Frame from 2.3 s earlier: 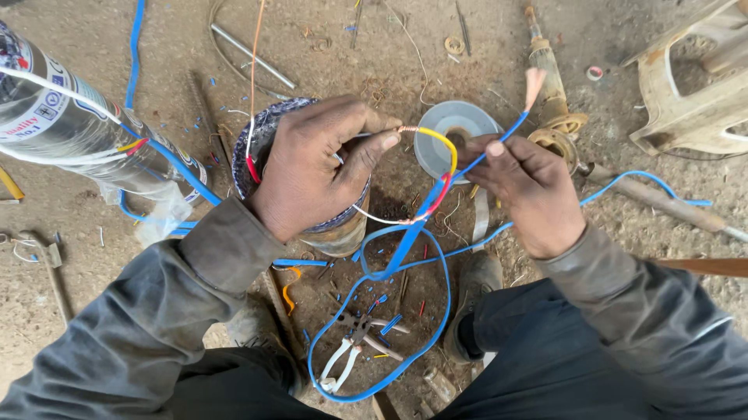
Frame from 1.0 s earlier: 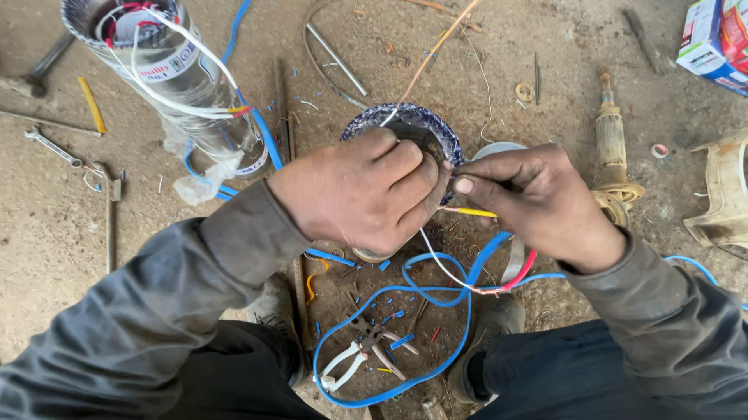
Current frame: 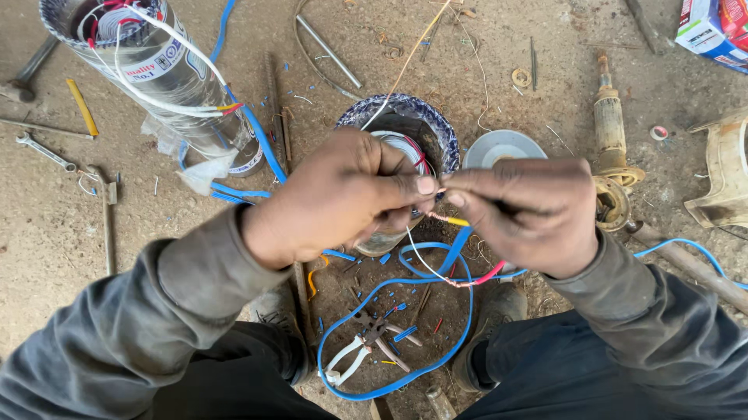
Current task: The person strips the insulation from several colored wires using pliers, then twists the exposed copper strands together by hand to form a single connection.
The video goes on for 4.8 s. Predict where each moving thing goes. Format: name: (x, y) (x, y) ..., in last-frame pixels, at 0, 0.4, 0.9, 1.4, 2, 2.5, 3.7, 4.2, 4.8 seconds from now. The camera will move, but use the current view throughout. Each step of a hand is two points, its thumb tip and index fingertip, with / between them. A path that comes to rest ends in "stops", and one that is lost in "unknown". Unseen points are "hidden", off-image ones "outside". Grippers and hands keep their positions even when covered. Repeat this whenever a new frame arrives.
blue flat cable with red, yellow and blue cores: (465, 234) (484, 228) (482, 224) (506, 209) (485, 210) (481, 215) (476, 229) (479, 220) (489, 226)
thin white wire with long bare copper end: (409, 61) (409, 61) (409, 61) (409, 61) (461, 103) (465, 121) (479, 129) (459, 146) (472, 143)
left hand: (419, 191)/(421, 165) (406, 197)/(410, 164) (420, 168)/(415, 164) (454, 231)/(443, 215) (433, 130)/(434, 118) (443, 137)/(450, 118) (454, 145)/(453, 131) (444, 165)/(446, 149) (450, 175)/(430, 163)
right hand: (455, 191)/(449, 172) (462, 181)/(458, 168) (471, 172)/(472, 155) (541, 103)/(532, 105) (471, 125)/(465, 107) (482, 139)/(478, 101) (483, 139)/(479, 140) (471, 145)/(464, 151) (476, 155)/(471, 159)

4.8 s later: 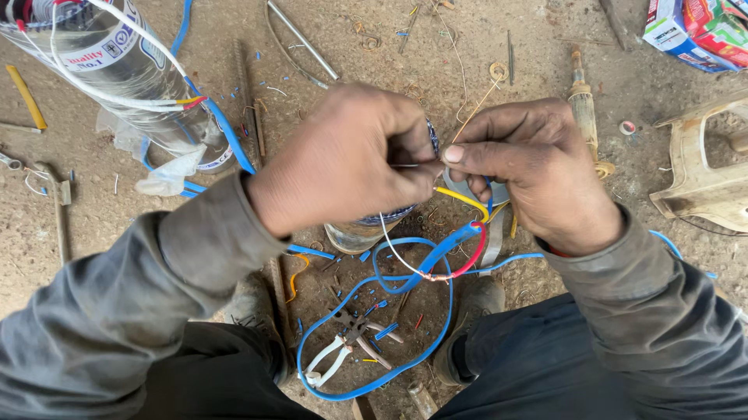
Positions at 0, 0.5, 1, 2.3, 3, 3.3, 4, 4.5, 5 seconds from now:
blue flat cable with red, yellow and blue cores: (470, 230) (456, 225) (454, 217) (465, 235) (476, 221) (476, 229) (462, 227) (467, 240) (456, 225)
thin white wire with long bare copper end: (451, 142) (445, 143) (434, 153) (433, 155) (438, 156) (437, 157) (439, 134) (426, 140) (431, 151)
left hand: (428, 177)/(408, 163) (407, 147)/(413, 93) (418, 168)/(417, 184) (415, 145)/(417, 144) (429, 187)/(416, 166) (405, 185)/(407, 163) (418, 152)/(408, 126) (400, 168)/(387, 180) (407, 157)/(392, 151)
right hand: (456, 155)/(450, 159) (441, 156)/(446, 153) (435, 160)/(436, 154) (446, 147)/(452, 167) (452, 162)/(448, 168) (444, 159)/(436, 166) (437, 159)/(444, 137) (425, 173)/(433, 142) (422, 237)/(426, 155)

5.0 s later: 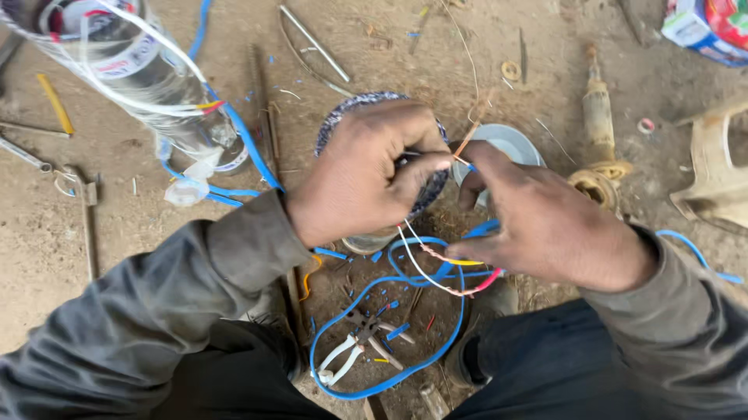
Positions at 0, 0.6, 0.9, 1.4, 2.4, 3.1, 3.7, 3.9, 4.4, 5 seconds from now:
blue flat cable with red, yellow and blue cores: (486, 229) (476, 215) (479, 228) (487, 224) (493, 228) (442, 232) (473, 225) (469, 230) (476, 229) (480, 223)
thin white wire with long bare copper end: (459, 152) (456, 124) (440, 151) (444, 154) (440, 171) (451, 149) (456, 147) (456, 138) (462, 132) (453, 145)
left hand: (435, 158)/(419, 152) (429, 158)/(429, 151) (420, 166)/(422, 155) (417, 169)/(431, 156) (439, 167)/(442, 155) (438, 149)/(439, 142) (443, 142)/(444, 145) (438, 150)/(430, 149) (437, 146)/(428, 147) (442, 144)/(432, 147)
right hand: (448, 241)/(453, 156) (467, 161)/(463, 133) (457, 158)/(453, 138) (456, 159)/(452, 150) (459, 179)/(442, 162) (422, 235)/(441, 185) (451, 161)/(468, 131) (452, 150)/(456, 156) (461, 146)/(476, 111) (461, 161)/(465, 136)

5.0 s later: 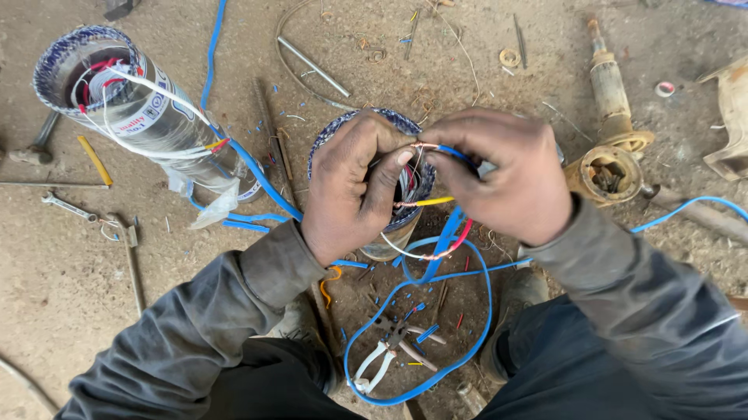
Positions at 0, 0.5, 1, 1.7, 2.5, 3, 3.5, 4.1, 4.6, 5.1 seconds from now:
blue flat cable with red, yellow and blue cores: (456, 218) (453, 219) (459, 222) (453, 234) (457, 218) (458, 222) (456, 230) (457, 223) (448, 219) (457, 213)
right hand: (432, 163)/(432, 139) (429, 157)/(429, 134) (439, 138)/(425, 140) (419, 159)/(425, 148) (426, 159)/(433, 139) (428, 150)/(453, 126) (424, 164)/(418, 160) (427, 142)/(420, 155) (435, 160)/(437, 139) (432, 164)/(436, 134)

